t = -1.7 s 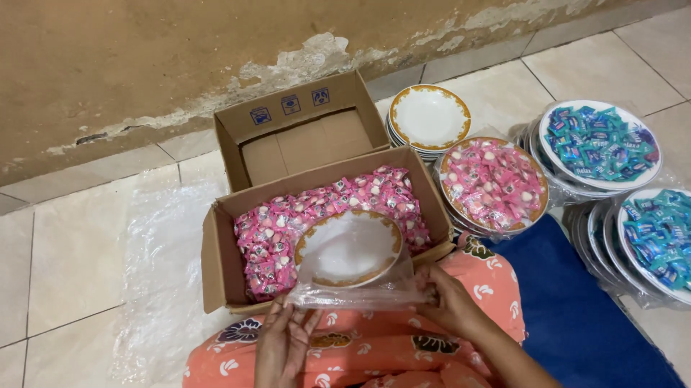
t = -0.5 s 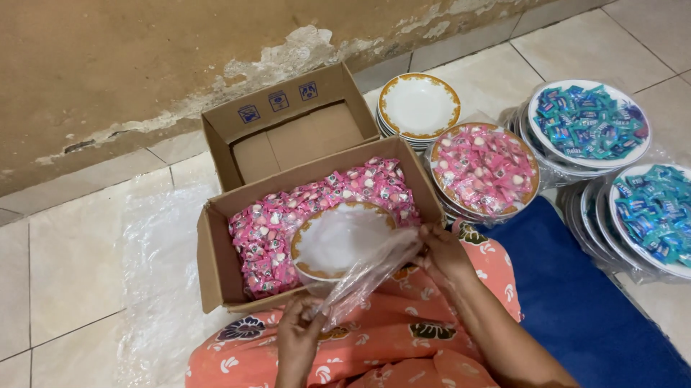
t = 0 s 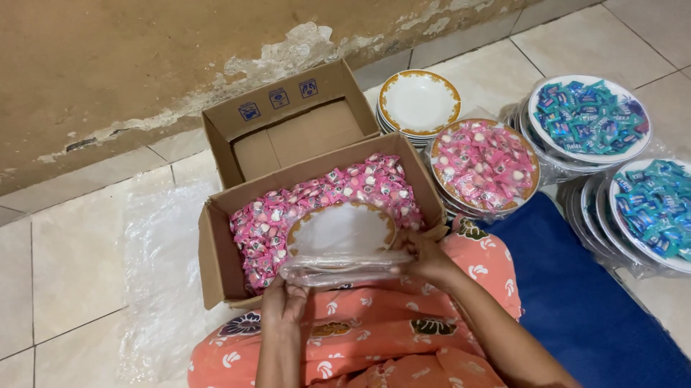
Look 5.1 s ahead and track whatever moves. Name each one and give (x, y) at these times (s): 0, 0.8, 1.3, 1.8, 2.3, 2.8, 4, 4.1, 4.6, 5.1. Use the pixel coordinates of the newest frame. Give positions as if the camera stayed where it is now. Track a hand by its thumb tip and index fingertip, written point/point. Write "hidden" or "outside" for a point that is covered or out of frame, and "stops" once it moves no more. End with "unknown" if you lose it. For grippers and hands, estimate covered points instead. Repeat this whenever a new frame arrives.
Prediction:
white plate with gold rim: (341, 239) (341, 239) (341, 239) (341, 232) (337, 229) (339, 226) (339, 236) (337, 236) (332, 215) (330, 220)
clear plastic bag: (345, 267) (347, 251) (351, 244) (343, 239) (339, 232) (339, 233) (340, 233) (338, 233) (334, 219) (330, 222)
left hand: (287, 269)/(287, 265) (293, 271)/(284, 265) (313, 274)/(313, 267) (290, 258)/(284, 249) (291, 254)/(288, 250) (283, 243)/(286, 240) (304, 230)/(289, 232) (309, 229)/(287, 234) (296, 219)/(285, 224) (300, 225)/(285, 226)
right hand: (390, 271)/(398, 251) (397, 207)/(393, 218) (399, 208)/(404, 201) (396, 207)/(397, 202) (385, 210)/(390, 201) (389, 198)/(384, 190) (375, 209)/(374, 199) (377, 214)/(375, 204) (375, 192)/(370, 177) (373, 199)/(365, 186)

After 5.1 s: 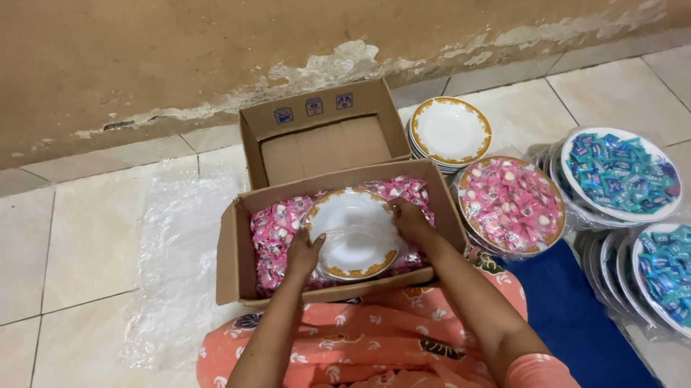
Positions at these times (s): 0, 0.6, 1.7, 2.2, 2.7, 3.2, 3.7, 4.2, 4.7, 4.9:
handful of pink wrapped candies: hidden hidden (427, 220) (372, 245) hidden hidden hidden hidden hidden hidden
handful of pink wrapped candies: hidden hidden hidden (279, 245) (359, 261) (354, 253) (354, 253) (354, 253) hidden hidden
handful of pink wrapped candies: hidden hidden hidden hidden hidden hidden hidden (424, 231) (413, 234) (394, 239)
left hand: (324, 234)/(307, 232) (309, 277)/(292, 248) (280, 263)/(281, 251) (290, 247)/(288, 237) (368, 275)/(368, 247) (304, 269)/(301, 254) (295, 265)/(302, 253) (301, 246)/(306, 240) (345, 266)/(351, 244) (347, 268)/(353, 245)
right hand: (394, 217)/(389, 203) (409, 248)/(403, 235) (422, 228)/(416, 213) (372, 263)/(367, 233) (410, 240)/(404, 227) (412, 255)/(402, 237) (420, 235)/(411, 220) (424, 221)/(417, 213) (408, 247)/(406, 221) (390, 254)/(386, 230)

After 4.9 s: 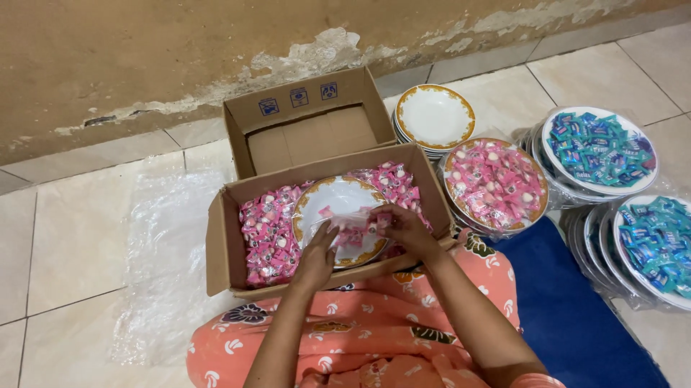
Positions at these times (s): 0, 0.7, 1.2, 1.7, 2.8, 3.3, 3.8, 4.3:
left hand: (333, 252)/(339, 229) (325, 241)/(338, 226) (287, 262)/(284, 250) (271, 251)/(262, 239) (334, 245)/(347, 226) (340, 245)/(342, 219) (290, 267)/(286, 251) (273, 246)/(273, 240)
right hand: (376, 236)/(371, 213) (395, 219)/(391, 210) (394, 234)/(388, 219) (402, 219)/(403, 204) (374, 226)/(373, 209) (382, 216)/(376, 207) (397, 229)/(392, 221) (407, 214)/(404, 203)

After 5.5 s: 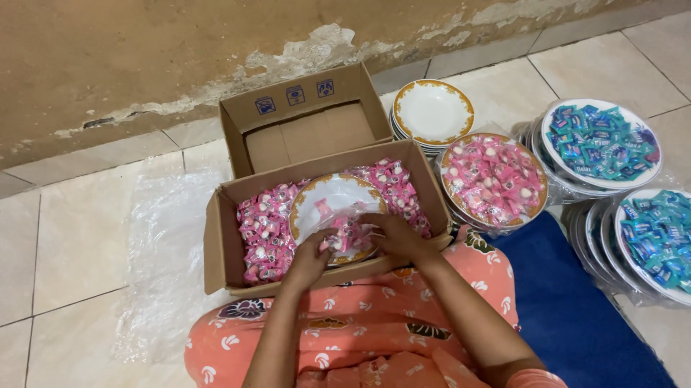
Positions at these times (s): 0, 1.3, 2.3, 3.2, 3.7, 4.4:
left hand: (333, 253)/(339, 233) (272, 252)/(274, 246) (298, 240)/(300, 225) (294, 271)/(296, 262) (273, 255)/(278, 250) (269, 244)/(240, 221)
right hand: (371, 239)/(360, 220) (404, 220)/(397, 205) (373, 233)/(364, 209) (404, 249)/(388, 225) (405, 215)/(398, 200) (403, 207)/(408, 189)

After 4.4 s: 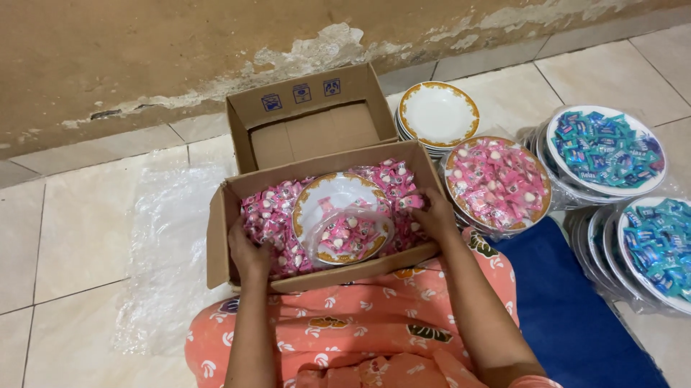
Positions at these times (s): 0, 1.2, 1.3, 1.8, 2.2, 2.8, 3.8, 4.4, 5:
handful of pink wrapped candies: hidden hidden hidden hidden hidden hidden hidden (411, 202) (370, 229)
left hand: (271, 241)/(243, 217) (349, 240)/(338, 221) (351, 241)/(337, 223) (355, 253)/(353, 250) (332, 239)/(341, 233) (282, 252)/(289, 257) (277, 235)/(272, 226) (301, 239)/(299, 219) (331, 243)/(335, 220)
right hand: (406, 208)/(412, 191) (342, 236)/(339, 224) (345, 235)/(340, 221) (360, 247)/(355, 246) (379, 216)/(369, 216) (400, 228)/(402, 215) (402, 219)/(401, 215) (405, 201)/(411, 193) (371, 243)/(362, 226)

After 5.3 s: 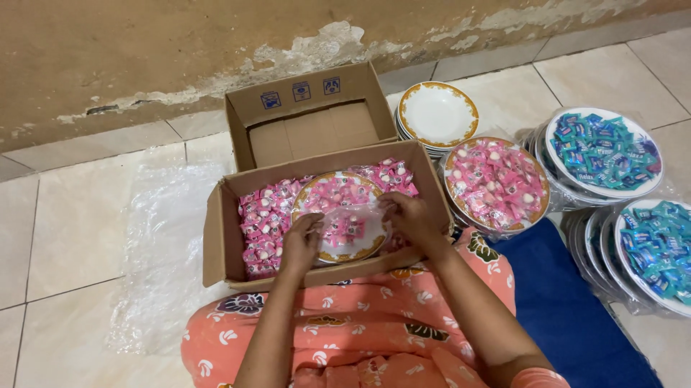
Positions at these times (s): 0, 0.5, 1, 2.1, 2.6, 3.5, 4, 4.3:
left hand: (314, 235)/(323, 218) (293, 259)/(297, 251) (276, 253)/(270, 236) (293, 239)/(289, 235) (322, 237)/(323, 222) (273, 248)/(275, 242) (280, 235)/(274, 222) (334, 238)/(331, 221)
right hand: (386, 215)/(377, 200) (403, 234)/(390, 222) (409, 212)/(402, 192) (377, 222)/(374, 209) (400, 206)/(398, 195) (408, 217)/(406, 212) (405, 211)/(404, 206) (397, 217)/(396, 211)

